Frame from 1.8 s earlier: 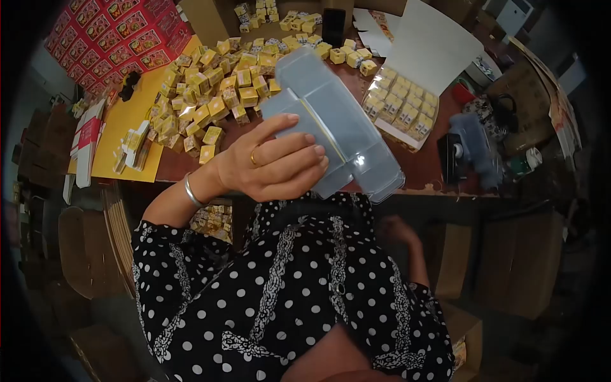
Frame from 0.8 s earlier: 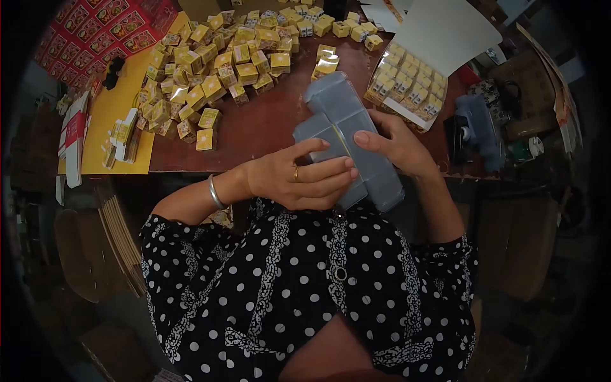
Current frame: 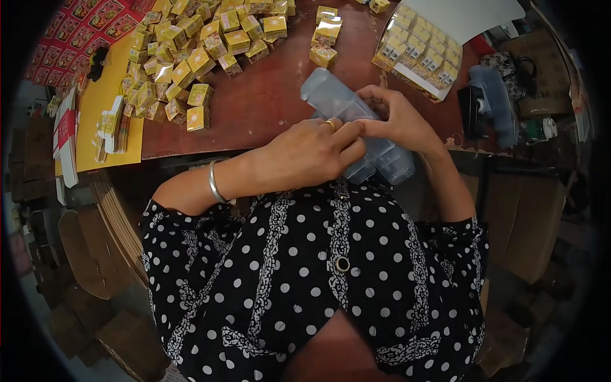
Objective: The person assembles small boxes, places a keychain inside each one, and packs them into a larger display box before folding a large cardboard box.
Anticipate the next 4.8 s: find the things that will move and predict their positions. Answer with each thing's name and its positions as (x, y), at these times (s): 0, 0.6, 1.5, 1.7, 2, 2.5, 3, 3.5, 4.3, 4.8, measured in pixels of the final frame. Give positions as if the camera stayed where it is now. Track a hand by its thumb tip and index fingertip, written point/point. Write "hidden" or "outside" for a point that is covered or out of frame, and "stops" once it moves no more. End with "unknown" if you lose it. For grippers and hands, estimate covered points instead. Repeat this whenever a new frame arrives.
stack of flat clear plastic box blanks: (357, 124) (350, 116) (329, 99) (334, 98) (347, 117) (326, 99) (327, 91) (318, 89) stops
thin yellow rubber band: (341, 106) (336, 107) (322, 86) (317, 79) hidden hidden hidden hidden hidden hidden
clear plastic folding box: hidden hidden hidden hidden hidden hidden hidden (319, 77) (311, 118) (273, 126)
left hand: (336, 158)/(344, 145) (333, 155)/(334, 147) (290, 156)/(298, 131) (301, 152)/(308, 127) (233, 127)/(228, 115) (265, 113)/(260, 101) (314, 92)/(316, 66) (311, 72)/(309, 63) (309, 139)/(298, 95) (260, 115)/(268, 101)
right hand: (354, 126)/(351, 103) (348, 112)/(345, 99) (334, 85)/(326, 87) (343, 85)/(331, 85) (355, 106)/(344, 100) (321, 95)/(313, 89) (332, 58)/(332, 50) (367, 81)/(365, 64) (323, 118)/(313, 106) (365, 38)/(361, 33)

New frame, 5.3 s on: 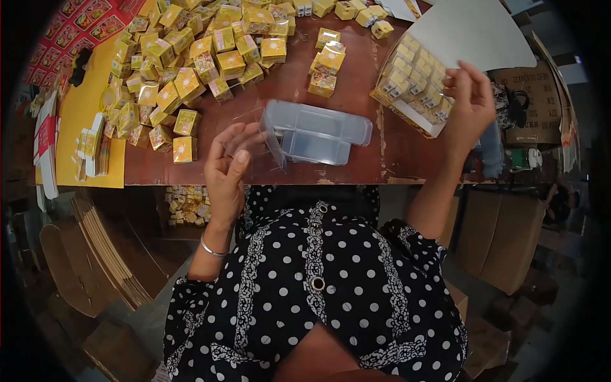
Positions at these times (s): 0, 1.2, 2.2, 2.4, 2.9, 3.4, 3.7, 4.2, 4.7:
clear plastic folding box: (260, 149) (299, 166) (333, 177) (340, 174) (340, 172) (336, 172) (342, 177) (341, 183) (347, 181)
small yellow printed box: (322, 84) (406, 127) (400, 159) (400, 159) (387, 151) (351, 167) (345, 163) (344, 173) (349, 177)
left hand: (243, 149)/(243, 124) (302, 173)/(287, 133) (331, 189)/(321, 146) (336, 189)/(327, 147) (350, 196)/(342, 151) (346, 193)/(337, 143) (342, 187)/(338, 146) (340, 184)/(327, 147) (348, 192)/(341, 153)
right hand: (463, 71)/(459, 62) (424, 138)/(406, 111) (410, 170)/(413, 144) (406, 174)/(416, 144) (396, 171)/(412, 143) (364, 176)/(360, 154) (354, 176)/(356, 143) (351, 177)/(359, 167) (353, 164)/(357, 161)

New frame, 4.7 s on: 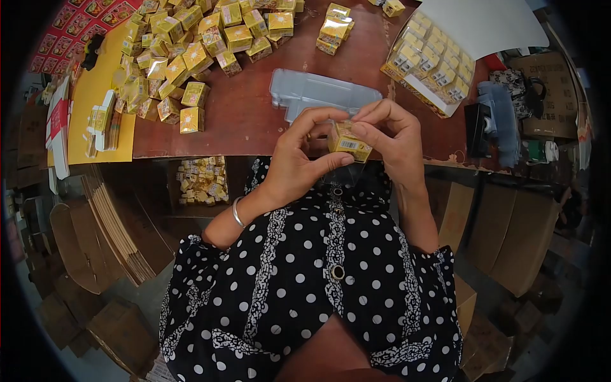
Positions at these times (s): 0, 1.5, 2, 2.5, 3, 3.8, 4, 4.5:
clear plastic folding box: (349, 146) (265, 108) (307, 132) (353, 180) (343, 187) (358, 175) (364, 193) (369, 172)
small yellow printed box: (351, 142) (265, 118) (306, 139) (352, 189) (339, 195) (354, 183) (358, 201) (367, 178)
pale yellow and white figure keychain: hidden outside (402, 36) (389, 135) (399, 160) (378, 144) (383, 168) (404, 130)
left hand: (350, 159)/(344, 117) (260, 131)/(262, 83) (286, 151)/(293, 88) (323, 183)/(362, 131) (315, 183)/(358, 146) (327, 175)/(361, 133) (334, 191)/(377, 155) (336, 169)/(370, 124)
right hand: (356, 129)/(361, 126) (386, 4)/outside (432, 54)/(419, 17) (402, 161)/(405, 133) (410, 161)/(389, 137) (386, 158)/(380, 118) (395, 177)/(379, 135) (402, 145)/(418, 109)

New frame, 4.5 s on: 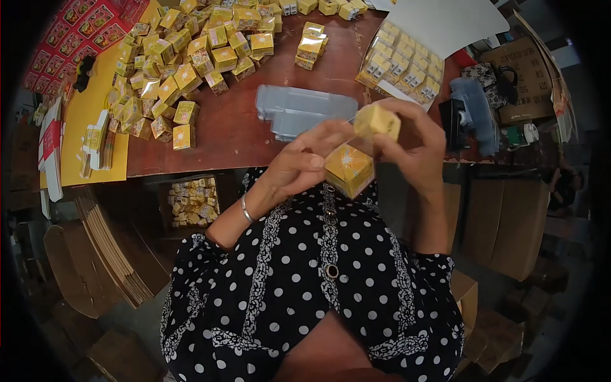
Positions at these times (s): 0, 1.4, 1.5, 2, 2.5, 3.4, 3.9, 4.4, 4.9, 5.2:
clear plastic folding box: (349, 164) (326, 187) (328, 190) (328, 194) (337, 184) (369, 168) (372, 153) (370, 135) (362, 132) (359, 133)
small yellow printed box: (348, 170) (324, 202) (326, 204) (326, 207) (332, 201) (365, 184) (368, 169) hidden hidden hidden
pale yellow and white figure keychain: (376, 124) (328, 183) (329, 185) (328, 190) (337, 181) (370, 164) (372, 147) (370, 134) (361, 131) (359, 132)
left hand: (319, 163)/(347, 123) (320, 178)/(322, 166) (322, 182)/(323, 169) (327, 178)/(330, 170) (324, 192)/(332, 173) (358, 176)/(367, 161) (359, 162)/(369, 147) (359, 154)/(377, 146) (350, 154)/(366, 146) (352, 155)/(366, 150)
right hand: (377, 138)/(386, 104) (340, 183)/(346, 167) (343, 183)/(350, 169) (337, 178)/(343, 175) (363, 185)/(363, 169) (473, 147)/(469, 149) (476, 153)/(475, 153) (390, 153)/(400, 125) (380, 146)/(384, 124) (373, 143)/(373, 120)

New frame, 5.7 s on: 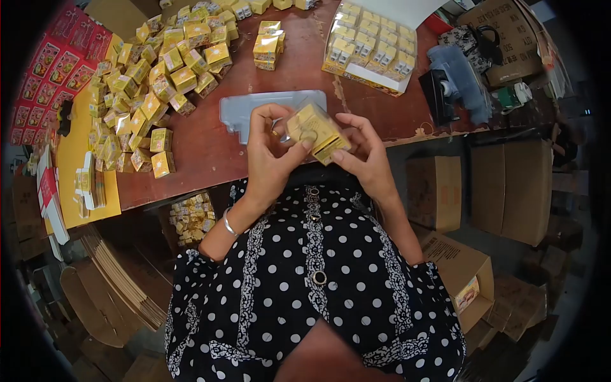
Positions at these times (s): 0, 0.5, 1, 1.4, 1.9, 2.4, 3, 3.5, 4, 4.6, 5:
clear plastic folding box: (318, 133) (346, 160) (350, 156) (346, 160) (349, 152) (333, 136) (321, 138) (328, 141) (374, 76) (362, 60) (361, 62)
small yellow printed box: (329, 146) (346, 157) (350, 153) (346, 155) (348, 144) (338, 133) (326, 134) (333, 143) (363, 86) hidden hidden
pale yellow and white figure keychain: (309, 124) (337, 177) (345, 172) (342, 178) (350, 174) (314, 146) (303, 150) (347, 104) (381, 71) (363, 58) (362, 60)
left hand: (309, 139)/(282, 101) (338, 178)/(338, 140) (343, 174)/(341, 137) (341, 179)/(338, 140) (342, 170)/(333, 127) (324, 155)/(311, 122) (321, 156)/(301, 121) (322, 157)/(316, 125) (321, 91)/(329, 53) (341, 58)/(334, 46) (299, 73)/(288, 38)
right hand: (332, 153)/(340, 116) (466, 103)/(463, 104) (455, 108)/(455, 112) (466, 116)/(461, 118) (458, 121)/(457, 122) (375, 155)/(394, 105) (348, 140)/(368, 109) (401, 112)/(353, 93) (387, 84)/(387, 63) (364, 74)/(370, 49) (378, 74)/(391, 50)

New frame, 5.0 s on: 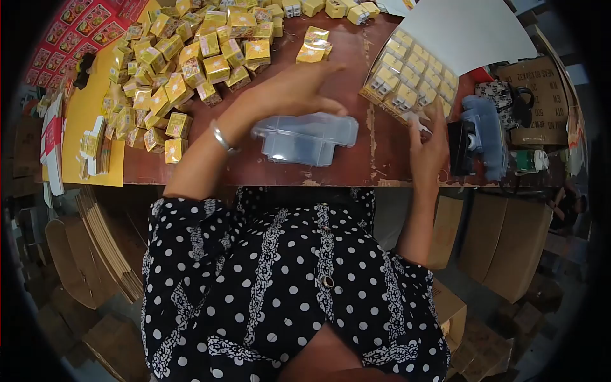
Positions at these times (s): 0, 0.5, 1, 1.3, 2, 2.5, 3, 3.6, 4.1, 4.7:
clear plastic folding box: hidden (301, 116) (288, 169) (279, 155) (261, 163) (309, 179) (326, 175) (317, 179) (324, 182) (327, 200)
small yellow printed box: (310, 53) (310, 53) (310, 53) (310, 53) (348, 84) (392, 139) (381, 153) (361, 152) (330, 164) (333, 188)
left hand: (341, 101)/(338, 58) (289, 116)/(290, 100) (285, 180)/(278, 125) (269, 179)/(263, 148) (240, 168)/(244, 136) (301, 203)/(295, 157) (317, 197)/(310, 153) (326, 201)/(321, 158) (317, 194)/(309, 141) (323, 200)/(319, 165)
right hand: (416, 119)/(435, 99) (366, 129)/(367, 109) (310, 182)/(304, 132) (330, 118)/(323, 103) (349, 101)/(355, 65) (388, 159)/(405, 128) (387, 166)/(397, 137) (368, 175)/(376, 147) (345, 180)/(362, 141) (346, 190)/(355, 182)

